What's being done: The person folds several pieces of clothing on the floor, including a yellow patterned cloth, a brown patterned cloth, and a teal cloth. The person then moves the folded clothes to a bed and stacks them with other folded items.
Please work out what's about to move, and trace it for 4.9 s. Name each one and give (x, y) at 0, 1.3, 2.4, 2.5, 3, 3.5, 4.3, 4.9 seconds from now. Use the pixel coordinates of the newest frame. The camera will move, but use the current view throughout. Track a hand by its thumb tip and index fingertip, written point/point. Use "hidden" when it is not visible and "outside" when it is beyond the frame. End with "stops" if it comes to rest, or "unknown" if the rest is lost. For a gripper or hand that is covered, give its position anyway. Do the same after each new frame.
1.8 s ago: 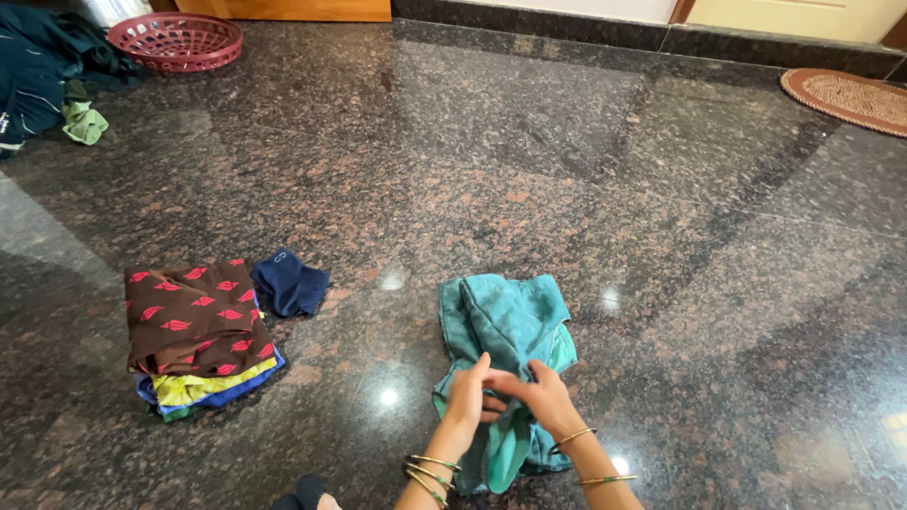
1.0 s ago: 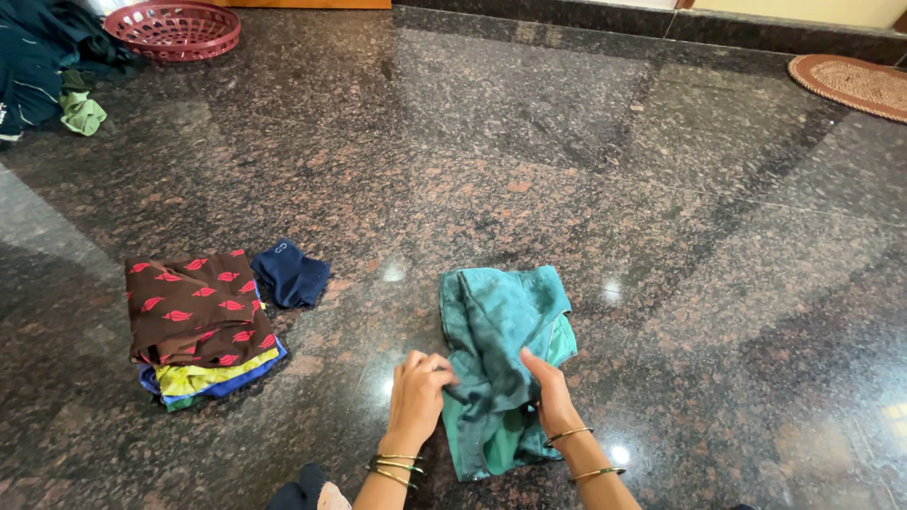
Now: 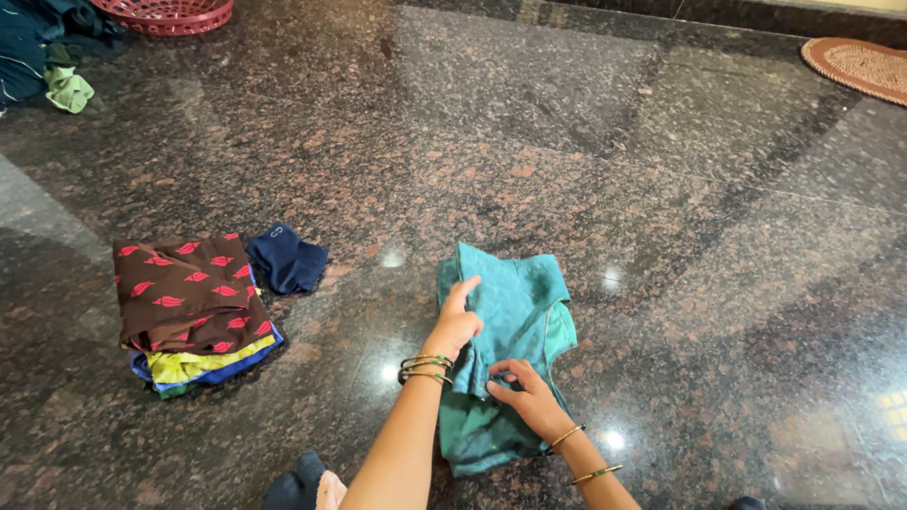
teal cloth: (505, 347) (515, 332) (508, 341) (503, 344) (518, 367) (403, 335) (235, 294) (215, 328)
left hand: (475, 325)/(480, 279) (444, 371)/(458, 334) (509, 377)/(497, 370) (513, 370)/(491, 368) (466, 348)/(456, 323) (362, 322)/(350, 322) (194, 272)/(176, 267) (186, 340)/(207, 334)
right hand: (491, 390)/(492, 378) (557, 378)/(549, 379) (559, 341)/(561, 332) (558, 349)/(568, 328) (494, 386)/(499, 349) (405, 335)/(423, 319) (252, 281)/(277, 267) (234, 331)/(264, 334)

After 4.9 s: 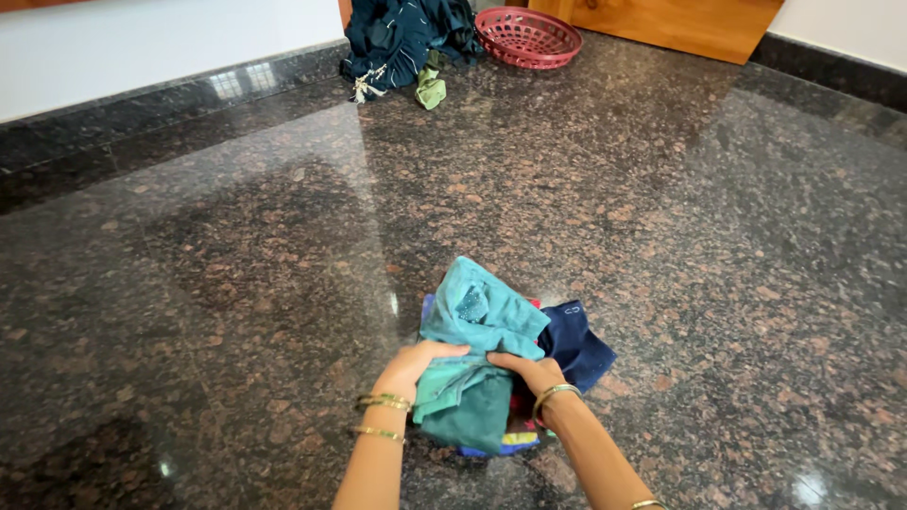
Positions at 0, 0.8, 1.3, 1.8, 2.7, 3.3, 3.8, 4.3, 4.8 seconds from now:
teal cloth: (479, 347) (453, 255) (462, 196) (530, 183) outside hidden hidden hidden hidden
brown cloth with red leaf pattern: (524, 411) (521, 280) (515, 227) (347, 423) outside hidden hidden hidden hidden
yellow patterned cloth: (519, 439) (526, 315) (513, 255) hidden hidden hidden hidden hidden hidden
blue dotted cloth: (496, 450) (466, 348) (438, 270) hidden hidden hidden hidden hidden hidden
navy socks: (577, 344) (577, 344) (539, 312) (442, 393) hidden hidden hidden hidden hidden
left hand: (465, 350)/(469, 347) (420, 268)/(423, 271) (418, 197)/(417, 199) (478, 254)/(486, 258) outside unknown
right hand: (493, 360)/(502, 370) (548, 260)/(549, 270) (519, 333)/(544, 326) (415, 285)/(429, 290) unknown

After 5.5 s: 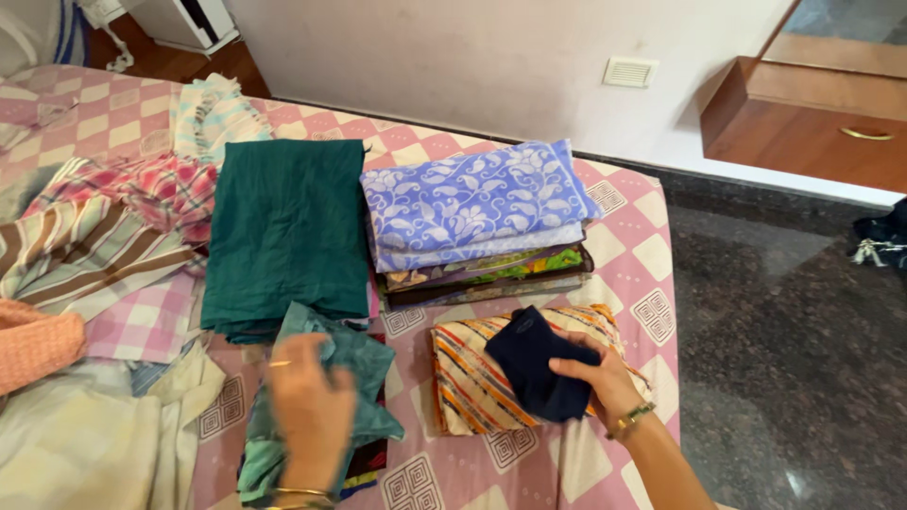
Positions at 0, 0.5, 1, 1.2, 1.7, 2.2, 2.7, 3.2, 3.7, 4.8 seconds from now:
teal cloth: (333, 390) (333, 390) (333, 390) (333, 390) (333, 390) (333, 390) (334, 371) (553, 360) (587, 370) (587, 370)
brown cloth with red leaf pattern: (368, 456) (368, 456) (368, 456) (368, 456) (368, 456) (368, 456) (368, 456) (368, 456) (368, 456) (435, 352)
navy socks: (541, 364) (561, 371) (392, 395) outside outside outside hidden hidden hidden hidden
cream and orange striped cloth: (510, 371) (529, 371) outside outside outside outside hidden hidden hidden hidden
left hand: (340, 376)/(324, 346) (497, 368)/(497, 352) outside outside outside outside/(196, 499) (321, 361)/(286, 337) (507, 341)/(510, 318) (510, 360)/(495, 329) (417, 345)/(420, 322)
right hand: (553, 375)/(555, 349) (578, 370)/(580, 358) (428, 379)/(399, 357) (311, 496)/(294, 459) outside outside/(362, 509) (478, 399)/(477, 392) (570, 344)/(561, 344) (650, 351)/(662, 350) (530, 400)/(534, 381)

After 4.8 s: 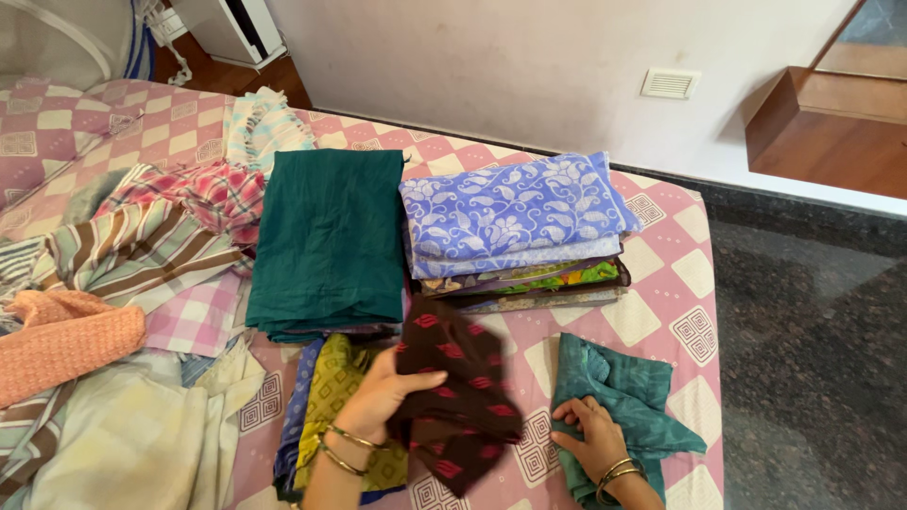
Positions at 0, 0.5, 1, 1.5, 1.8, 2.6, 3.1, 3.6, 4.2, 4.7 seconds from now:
brown cloth with red leaf pattern: (453, 394) (504, 414) (455, 383) stops
yellow patterned cloth: (340, 404) (340, 404) (354, 420) (407, 404) (524, 432) (509, 429) (516, 415) stops
blue dotted cloth: (295, 411) (295, 411) (295, 411) (295, 411) (295, 411) (346, 426) (579, 412) (663, 417) (658, 396) (658, 396)
dark green cloth: hidden hidden hidden hidden (281, 500) (455, 406) (593, 332) (618, 462) (601, 413) (601, 413)
left hand: (436, 380)/(440, 354) (468, 386)/(445, 364) (345, 396)/(308, 384) (402, 385)/(391, 360) (510, 400)/(494, 381) (331, 412)/(328, 409) (533, 393)/(540, 363) (626, 399)/(596, 365) (466, 299)/(452, 302) (453, 218)/(434, 231)
right hand: (556, 439)/(560, 418) (559, 442)/(562, 419) (563, 441)/(567, 422) (557, 440)/(562, 422) (564, 435)/(568, 413) (579, 405)/(571, 419) (617, 397)/(594, 406) (717, 428)/(694, 419) (722, 398)/(734, 386) (584, 339)/(582, 334)

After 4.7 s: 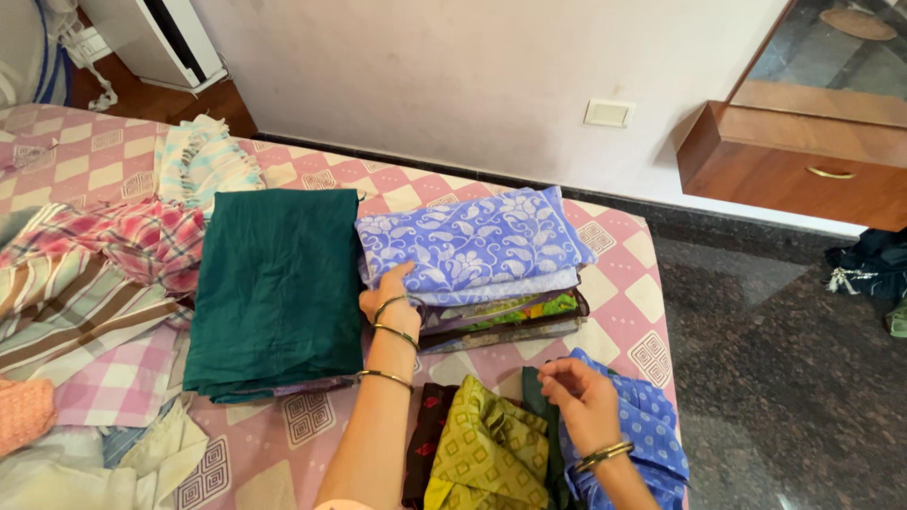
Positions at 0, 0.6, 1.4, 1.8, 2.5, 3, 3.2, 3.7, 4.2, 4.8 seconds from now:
blue dotted cloth: (635, 432) (635, 432) (635, 432) (627, 412) (438, 509) (438, 497) outside outside hidden hidden
lavender-blue cloth with white floral print: (471, 246) (418, 376) outside outside outside outside outside (215, 498) outside outside
left hand: (407, 261)/(388, 274) (313, 440)/(297, 401) outside/(330, 470) (575, 427)/(563, 429) (374, 474)/(362, 450) outside outside/(265, 459) outside/(226, 425) outside outside
right hand: (545, 380)/(543, 375) (490, 335)/(503, 318) (494, 438)/(500, 412) (613, 443)/(623, 435) (476, 492)/(464, 465) (488, 487)/(475, 465) outside/(446, 500) outside outside/(351, 497) outside/(302, 483)

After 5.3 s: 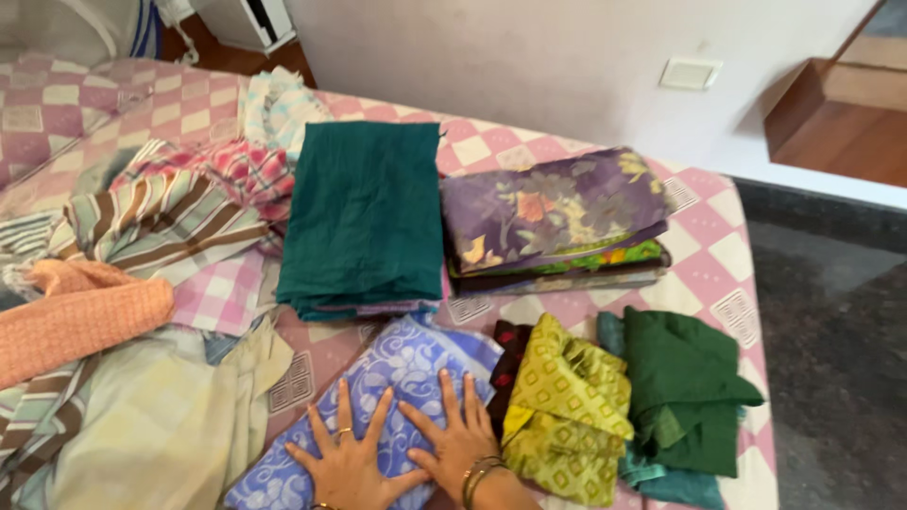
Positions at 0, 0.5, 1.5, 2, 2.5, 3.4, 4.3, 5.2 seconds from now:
yellow patterned cloth: (567, 411) (567, 411) (567, 411) (567, 411) (567, 411) (589, 416) (556, 428) hidden
purple floral cloth: (553, 210) (553, 210) (577, 193) (534, 280) (360, 411) (361, 417) stops
left hand: (423, 473)/(388, 389) (513, 312)/(497, 266) (534, 233)/(549, 210) (399, 336)/(432, 292) outside/(389, 461) (579, 396)/(581, 363) (411, 456)/(419, 431) (408, 466)/(429, 425)
right hand: (410, 453)/(401, 402) (545, 392)/(539, 352) (601, 330)/(590, 326) (565, 269)/(561, 266) (458, 385)/(467, 359) (603, 402)/(619, 363) (584, 419)/(573, 401) (417, 414)/(401, 400)

